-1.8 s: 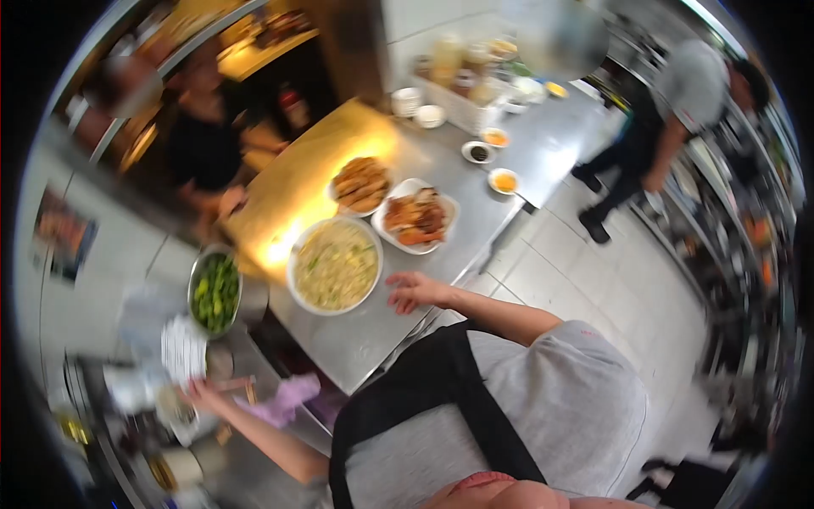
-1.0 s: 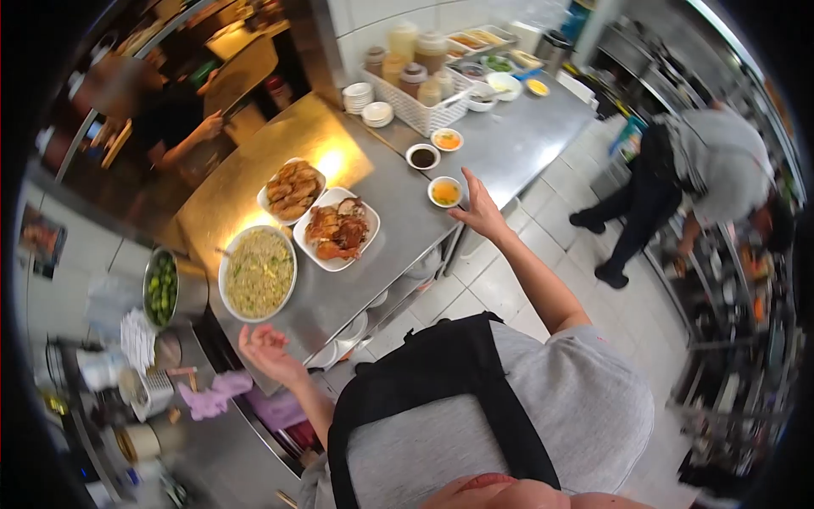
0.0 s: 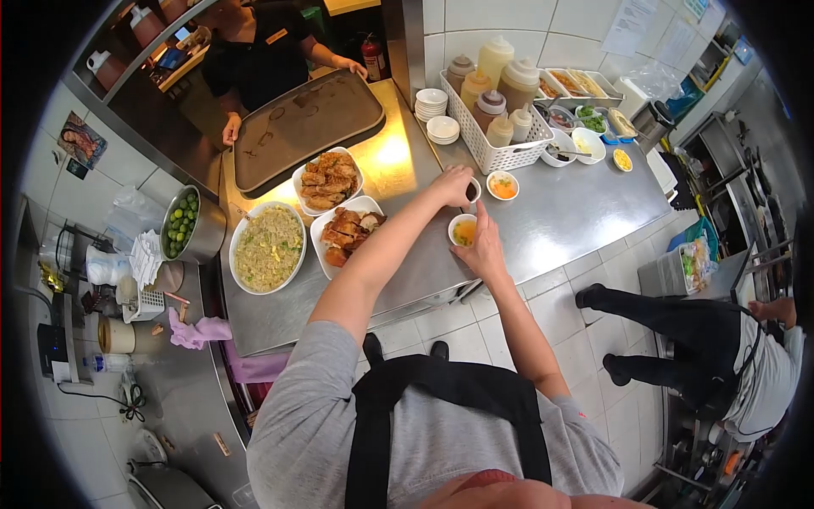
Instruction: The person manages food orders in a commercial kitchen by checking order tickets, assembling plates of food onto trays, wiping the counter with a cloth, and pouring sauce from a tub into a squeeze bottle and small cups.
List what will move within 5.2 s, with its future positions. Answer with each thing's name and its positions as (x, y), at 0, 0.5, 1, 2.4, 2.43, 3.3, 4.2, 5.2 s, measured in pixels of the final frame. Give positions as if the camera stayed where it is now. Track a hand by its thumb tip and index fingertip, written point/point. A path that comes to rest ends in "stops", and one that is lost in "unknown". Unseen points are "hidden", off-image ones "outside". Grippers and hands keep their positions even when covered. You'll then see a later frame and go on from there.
small white cup of yellow sauce: (464, 232) (431, 189) stops
small white cup of dark sauce: (469, 191) (421, 161) stops
left hand: (466, 208)/(468, 176) (422, 171)/(415, 148) (251, 321)/(239, 296) (171, 358)/(165, 346) (171, 358)/(164, 345) (171, 353)/(165, 341) (169, 351)/(164, 340) (175, 344)/(169, 332)
right hand: (457, 248)/(482, 201) (422, 210)/(445, 165) (284, 157)/(256, 110) unknown

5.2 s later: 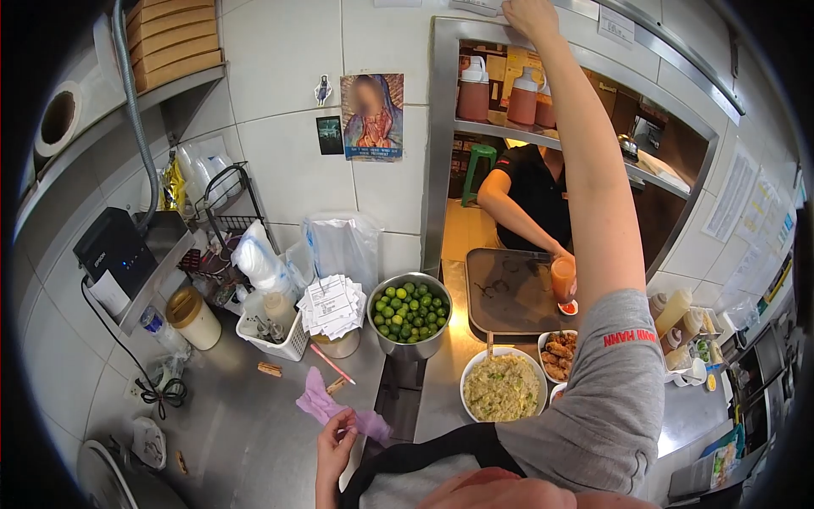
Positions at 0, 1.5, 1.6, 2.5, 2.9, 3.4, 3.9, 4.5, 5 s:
round blue lid: hidden hidden hidden hidden hidden (511, 473) (511, 473) (495, 467) (498, 474)
wooden clothespin: hidden outside outside outside (293, 484) hidden hidden hidden hidden
left hand: (356, 429)/(351, 411) (358, 494)/(345, 479) (360, 508)/(347, 496) unknown
right hand: outside outside outside outside (293, 489)/(294, 469) outside outside (494, 466)/(499, 457) (484, 487)/(491, 464)

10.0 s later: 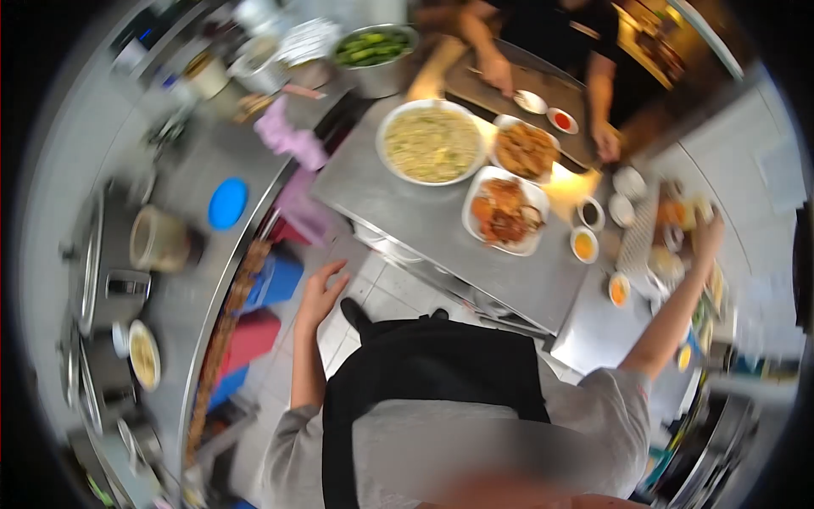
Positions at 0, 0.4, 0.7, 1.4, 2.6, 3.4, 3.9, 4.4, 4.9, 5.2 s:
translucent plastic sauce tub: (163, 241) (163, 241) (163, 241) (163, 241) (163, 241) (163, 241) (163, 241) (164, 241) (175, 200) (188, 159)
squeeze bottle for dark sauce: hidden hidden hidden (688, 194) (198, 248) (205, 207) (194, 184) stops
squeeze bottle nozzle cap: hidden hidden hidden (728, 189) (196, 227) (189, 163) (195, 155) (195, 155) hidden hidden
left hand: (348, 279)/(343, 264) (323, 299)/(314, 285) (283, 303)/(276, 288) (320, 280)/(316, 250) (212, 263)/(192, 246) (197, 222)/(219, 190) (211, 207)/(187, 207) (168, 267)/(144, 249) (172, 234)/(166, 202) (184, 178)/(191, 157)
right hand: (698, 207)/(711, 202) (699, 200)/(715, 201) (697, 211)/(704, 209) (709, 180)/(727, 182) (214, 198)/(220, 188) (200, 159)/(181, 165) (195, 145)/(180, 136) (169, 255)/(156, 211) (159, 230)/(161, 173) (163, 175)/(162, 134)

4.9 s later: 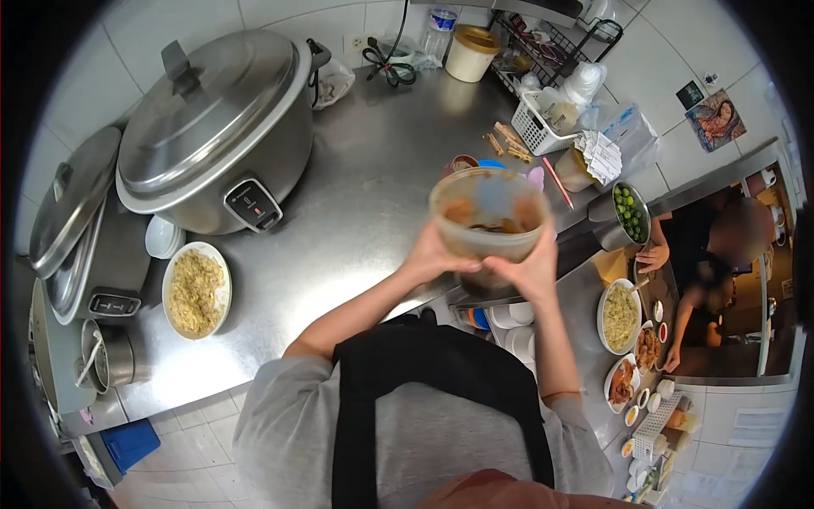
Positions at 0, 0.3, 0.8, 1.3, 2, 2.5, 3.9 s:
translucent plastic sauce tub: (490, 223) (534, 200) (536, 184) (536, 176) (538, 164) (537, 159) (514, 138)
left hand: (480, 268)/(465, 202) (528, 222)/(516, 185) (531, 202)/(524, 177) (532, 195)/(523, 169) (539, 188)/(531, 163) (534, 182)/(529, 159) (504, 158)/(524, 149)
right hand: (484, 258)/(528, 196) (532, 204)/(565, 164) (528, 184)/(550, 140) (525, 174)/(540, 123) (528, 164)/(539, 111) (522, 158)/(523, 102) (488, 136)/(486, 93)

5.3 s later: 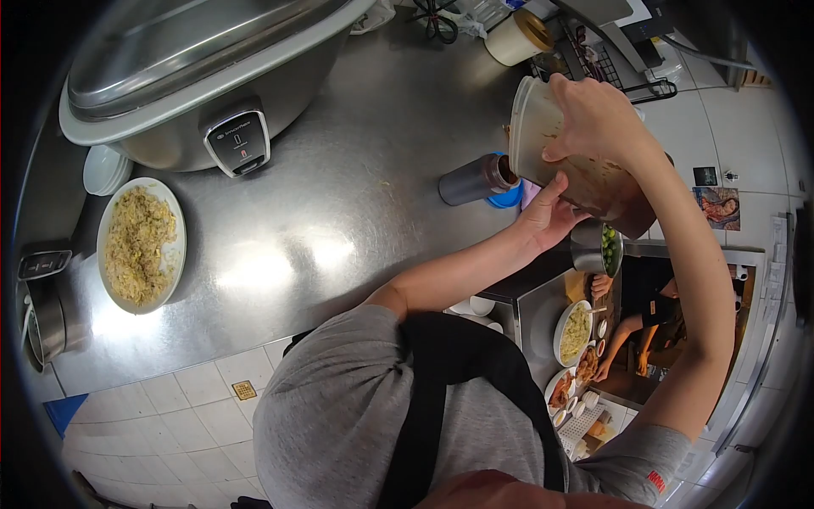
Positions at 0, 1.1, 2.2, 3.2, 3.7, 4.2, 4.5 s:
translucent plastic sauce tub: (576, 157) (559, 218) (410, 258) (256, 455) (284, 385) (343, 315) (312, 332)
round blue lid: (506, 195) (506, 195) (506, 195) (502, 181) (540, 153) (355, 357) (298, 300)
squeeze bottle nozzle cap: hidden hidden (525, 192) hidden hidden (570, 249) (570, 249)
left hand: (560, 173)/(578, 165) (553, 255)/(533, 186) (417, 324)/(383, 252) (298, 465)/(228, 467) (328, 406)/(255, 393) (361, 334)/(288, 303) (356, 343)/(285, 296)
right hand: (561, 150)/(574, 106) (564, 254)/(588, 194) (525, 178)/(529, 165) (504, 150)/(505, 139) (559, 135)/(559, 131) (381, 358)/(383, 362) (338, 377)/(332, 344)

